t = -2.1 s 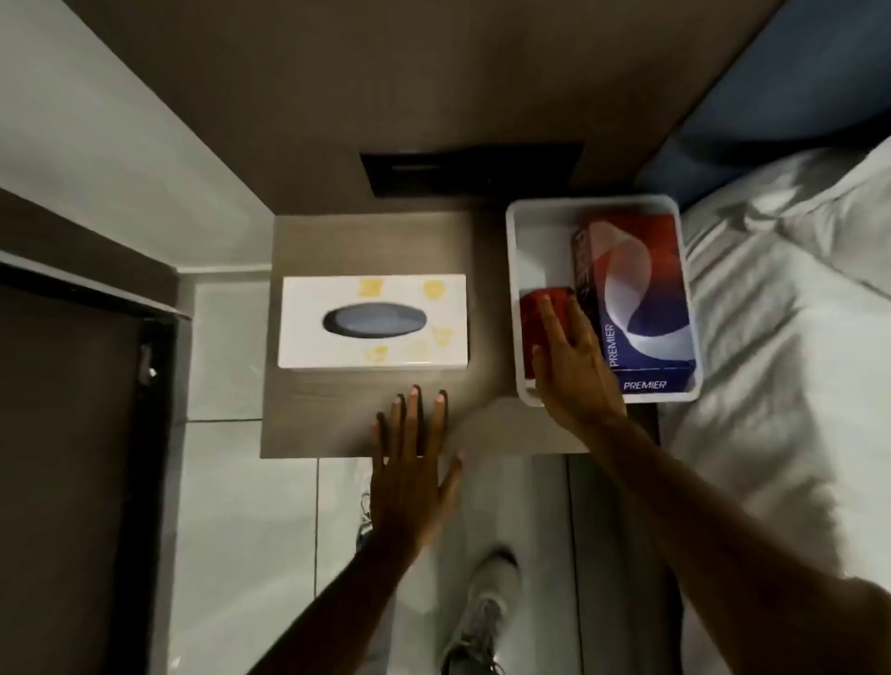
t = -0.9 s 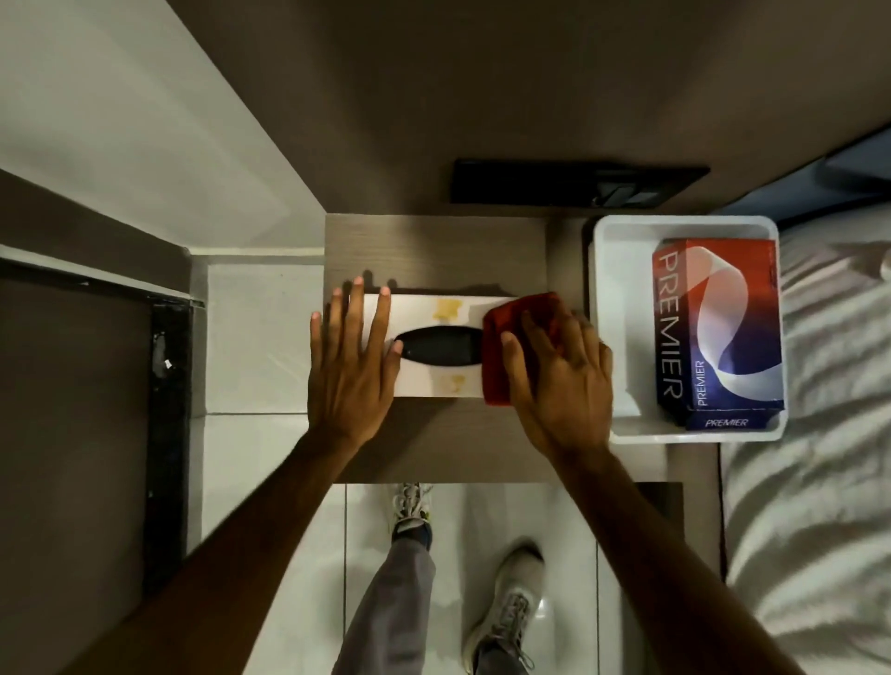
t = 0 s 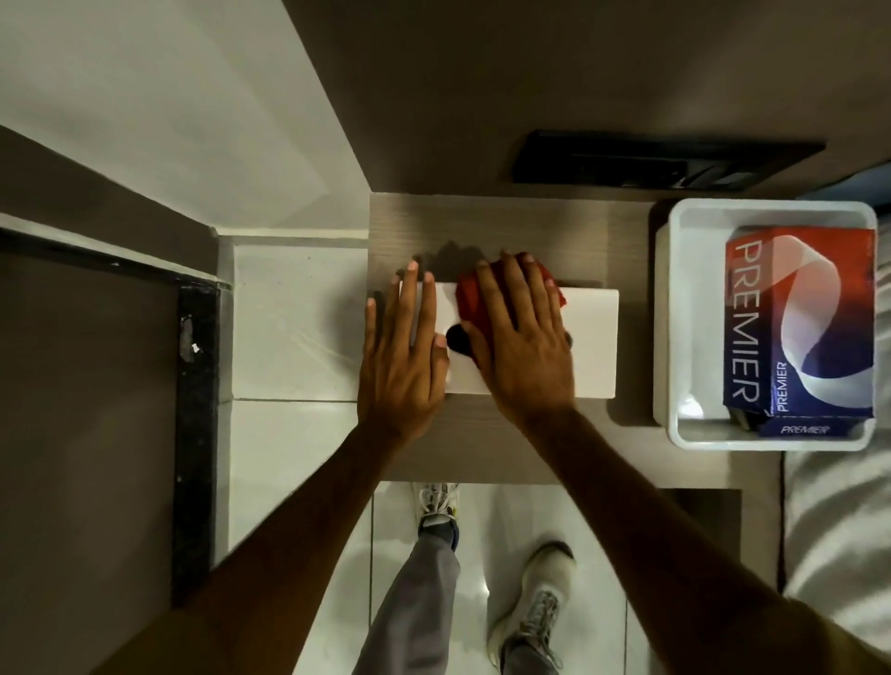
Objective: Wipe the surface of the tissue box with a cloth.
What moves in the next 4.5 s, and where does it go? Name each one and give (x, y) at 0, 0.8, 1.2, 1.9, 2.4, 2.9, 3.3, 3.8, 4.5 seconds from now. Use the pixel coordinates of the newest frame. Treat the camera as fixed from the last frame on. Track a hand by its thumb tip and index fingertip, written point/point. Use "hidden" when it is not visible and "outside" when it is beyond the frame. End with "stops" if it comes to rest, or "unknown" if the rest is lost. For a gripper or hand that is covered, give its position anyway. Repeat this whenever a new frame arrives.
red cloth: (501, 295) (502, 329) (502, 378) (512, 375) (553, 363) (534, 301) (559, 329) (543, 369) (549, 321)
right hand: (470, 325)/(494, 270) (480, 367)/(503, 314) (499, 421)/(520, 342) (483, 416)/(495, 357) (525, 379)/(560, 331) (502, 308)/(538, 262) (545, 328)/(563, 286) (513, 379)/(549, 334) (528, 341)/(551, 287)

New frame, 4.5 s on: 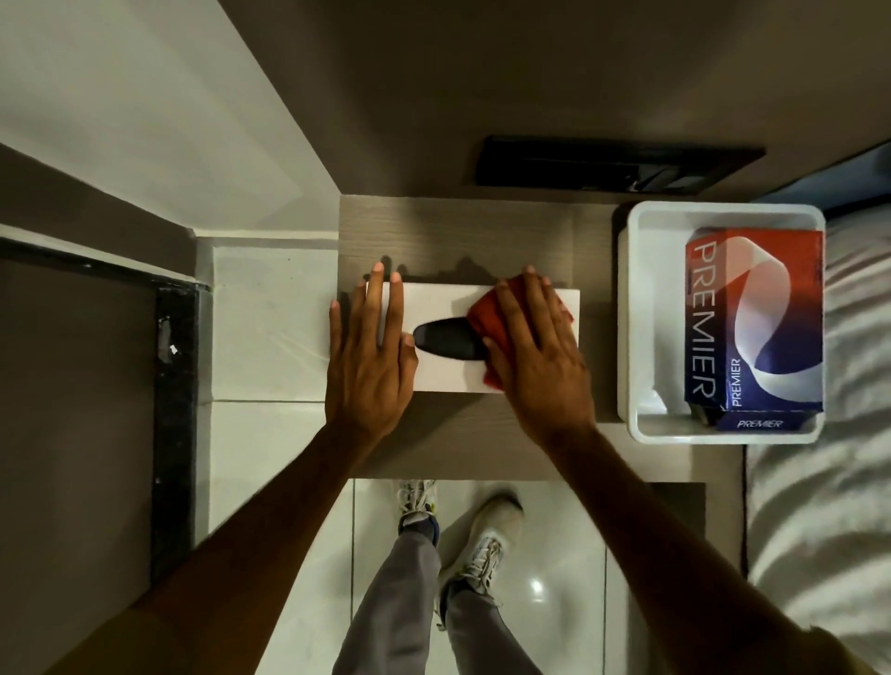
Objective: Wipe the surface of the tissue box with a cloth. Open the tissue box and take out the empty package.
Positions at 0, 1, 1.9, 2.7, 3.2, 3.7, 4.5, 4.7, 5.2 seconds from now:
red cloth: (512, 320) (516, 325) (659, 360) (664, 377) stops
white tissue box cover with oval slot: (471, 338) (471, 338) (471, 338) (469, 339) (480, 340) (477, 448) stops
red and blue Premier tissue carton: (756, 326) (756, 326) (756, 326) (756, 326) (756, 326) (756, 326) (763, 323) (758, 322) (836, 313)
left hand: (406, 331)/(389, 279) (404, 330)/(392, 281) (425, 335)/(363, 311) (427, 331)/(368, 317) (437, 332)/(380, 306) (431, 443)/(383, 422) (473, 438)/(438, 401) (607, 439)/(596, 401) outside/(794, 344)
right hand: (492, 340)/(514, 287) (474, 344)/(516, 297) (644, 380)/(667, 363) (518, 338)/(578, 334) (531, 336)/(578, 332) (534, 449)/(580, 427) (716, 411)/(790, 346) (718, 410)/(773, 346) outside

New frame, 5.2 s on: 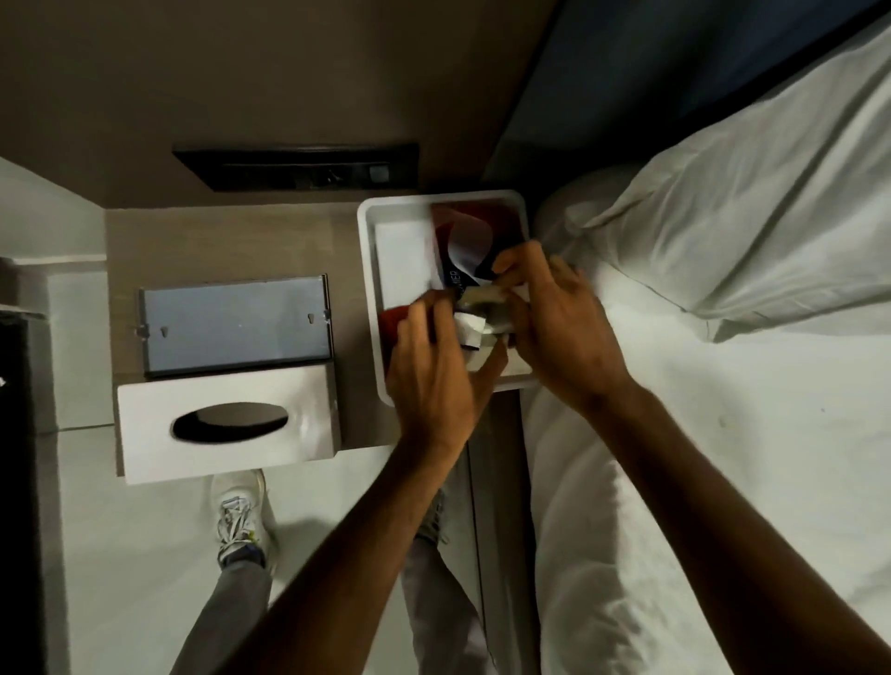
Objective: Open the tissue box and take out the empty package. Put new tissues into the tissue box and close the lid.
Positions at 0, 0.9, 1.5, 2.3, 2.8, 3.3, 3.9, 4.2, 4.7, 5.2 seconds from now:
white tissue box cover with oval slot: (230, 422) (230, 422) (230, 422) (230, 422) (230, 422) (230, 422) (230, 422) (231, 422) (209, 324) (218, 320)
red and blue Premier tissue carton: (482, 271) (514, 271) (508, 262) (488, 277) (472, 280) stops
stack of white tissues: (473, 327) (516, 278) (483, 288) (531, 374) (228, 350) (194, 337) (180, 314) stops
left hand: (507, 338)/(445, 299) (458, 265)/(457, 215) (459, 267)/(459, 223) (469, 373)/(457, 334) (184, 383)/(222, 367) (154, 343)/(160, 338) (133, 343)/(122, 320) (175, 426)/(158, 421) (150, 328)/(105, 314) (165, 319)/(120, 303)
right hand: (505, 303)/(503, 269) (583, 271)/(597, 230) (466, 319)/(494, 245) (570, 389)/(557, 353) (301, 336)/(303, 308) (260, 329)/(281, 317) (281, 312)/(314, 291) (267, 418)/(331, 394) (258, 313)/(317, 301) (259, 309)/(320, 299)

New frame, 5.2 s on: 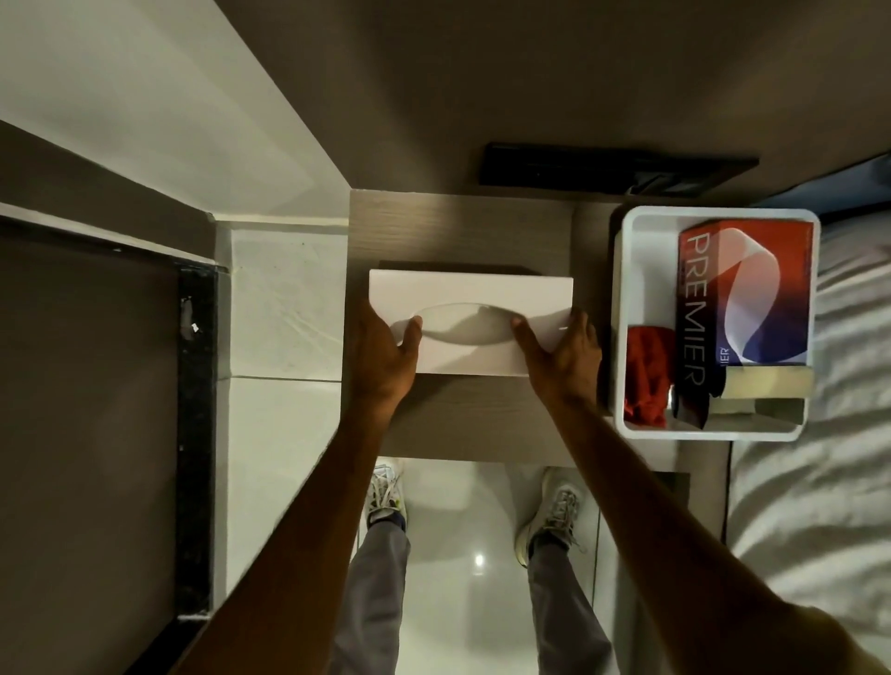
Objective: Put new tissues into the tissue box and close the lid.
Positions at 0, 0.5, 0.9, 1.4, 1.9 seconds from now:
stack of white tissues: (469, 323) (469, 323) (451, 323) (459, 320) (464, 324)
left hand: (421, 316)/(372, 291) (414, 339)/(391, 293) (423, 345)/(400, 294) (423, 343)/(404, 295) (416, 359)/(396, 304)
right hand: (515, 318)/(562, 310) (481, 321)/(492, 302) (471, 345)/(474, 305) (480, 297)/(489, 291) (517, 334)/(535, 305)

